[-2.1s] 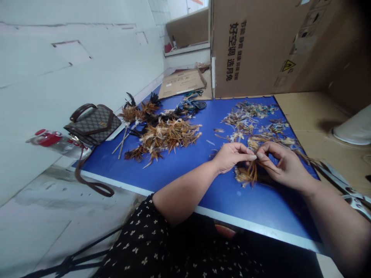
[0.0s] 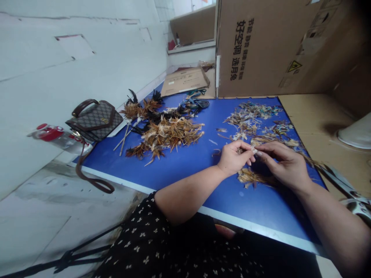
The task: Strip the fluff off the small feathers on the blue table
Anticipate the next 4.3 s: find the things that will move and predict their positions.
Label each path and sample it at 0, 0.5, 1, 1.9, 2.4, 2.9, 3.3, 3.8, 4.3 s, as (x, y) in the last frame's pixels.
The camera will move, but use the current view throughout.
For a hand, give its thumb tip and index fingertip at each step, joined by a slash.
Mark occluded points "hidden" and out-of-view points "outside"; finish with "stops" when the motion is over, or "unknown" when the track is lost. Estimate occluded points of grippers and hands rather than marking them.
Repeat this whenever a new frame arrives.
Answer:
small bundle of brown feathers: (255, 152) (255, 150) (256, 152) (255, 149) (252, 148) (252, 148) (251, 143) stops
left hand: (264, 151)/(251, 151) (260, 149)/(247, 150) (262, 152)/(250, 152) (260, 151)/(252, 143) (264, 154)/(253, 155) (264, 158)/(254, 159) (259, 148)/(249, 151) (255, 146)/(248, 151) (259, 148)/(250, 151)
right hand: (258, 153)/(256, 151) (266, 149)/(267, 152) (258, 158)/(261, 163) (259, 158)/(259, 162) (257, 158)/(257, 164) (260, 152)/(257, 148) (271, 147)/(264, 143) (256, 155)/(252, 141) (259, 153)/(258, 157)

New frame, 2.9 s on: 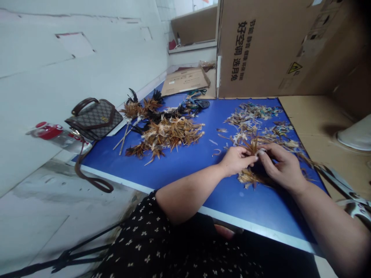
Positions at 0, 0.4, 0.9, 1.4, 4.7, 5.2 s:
small bundle of brown feathers: (253, 149) (251, 144) stops
left hand: (264, 159)/(254, 159) (260, 148)/(249, 151) (256, 147)/(248, 151) (260, 148)/(250, 152) (255, 146)/(247, 151) (256, 144)/(247, 151)
right hand: (261, 153)/(258, 149) (271, 148)/(264, 144) (257, 155)/(252, 141) (260, 154)/(259, 157) unknown

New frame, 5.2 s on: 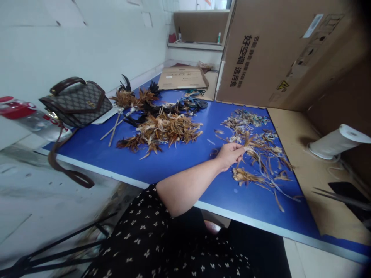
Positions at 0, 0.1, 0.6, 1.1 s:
small bundle of brown feathers: (248, 144) (247, 143) (242, 137) (245, 141)
large silver-handled scissors: hidden hidden (270, 176) (261, 168)

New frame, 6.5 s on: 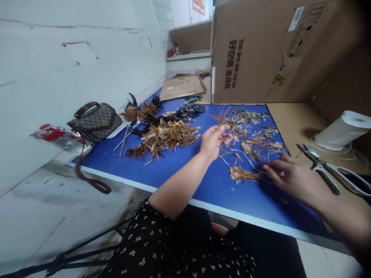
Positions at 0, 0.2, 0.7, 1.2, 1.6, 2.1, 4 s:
small bundle of brown feathers: (221, 121) (206, 114) (175, 137) hidden hidden hidden hidden
length of white string: (258, 161) (248, 160) outside (367, 136) (359, 132) (336, 157) hidden
left hand: (227, 126)/(225, 129) (206, 121)/(205, 123) (176, 142)/(174, 137) (165, 198)/(171, 193) (177, 211)/(183, 210) (177, 222)/(187, 216) (331, 171)/(300, 146)
right hand: (265, 168)/(266, 169) (254, 166)/(256, 170) outside unknown

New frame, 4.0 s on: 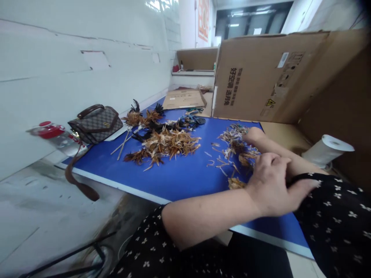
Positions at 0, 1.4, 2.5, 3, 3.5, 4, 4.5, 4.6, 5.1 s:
thick tuft of golden-brown feathers: (237, 147) hidden (260, 149) (256, 151) (249, 169) (249, 161) (243, 162) (243, 162) (246, 161)

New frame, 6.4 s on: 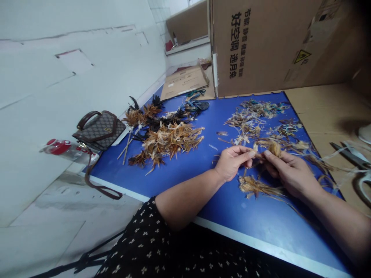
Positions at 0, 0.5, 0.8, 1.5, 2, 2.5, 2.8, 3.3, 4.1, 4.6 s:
thick tuft of golden-brown feathers: (275, 149) (284, 146) (272, 154) (277, 152) (269, 152) (263, 155) (266, 155) (275, 151) (276, 150) (284, 148)
left hand: (257, 153)/(253, 154) (251, 147)/(246, 151) (256, 151)/(251, 154) (255, 151)/(252, 153) (253, 149)/(252, 153) (258, 154)/(257, 155) (255, 152)/(253, 154) (255, 153)/(253, 150) (252, 148)/(250, 152) (250, 145)/(243, 152)
right hand: (263, 153)/(264, 164) (270, 152)/(270, 156) (258, 162)/(257, 164) (263, 158)/(267, 166) (267, 156)/(260, 161) (263, 157)/(260, 168) (261, 160)/(258, 167) (266, 154)/(266, 161) (265, 155)/(270, 163) (275, 150)/(272, 155)

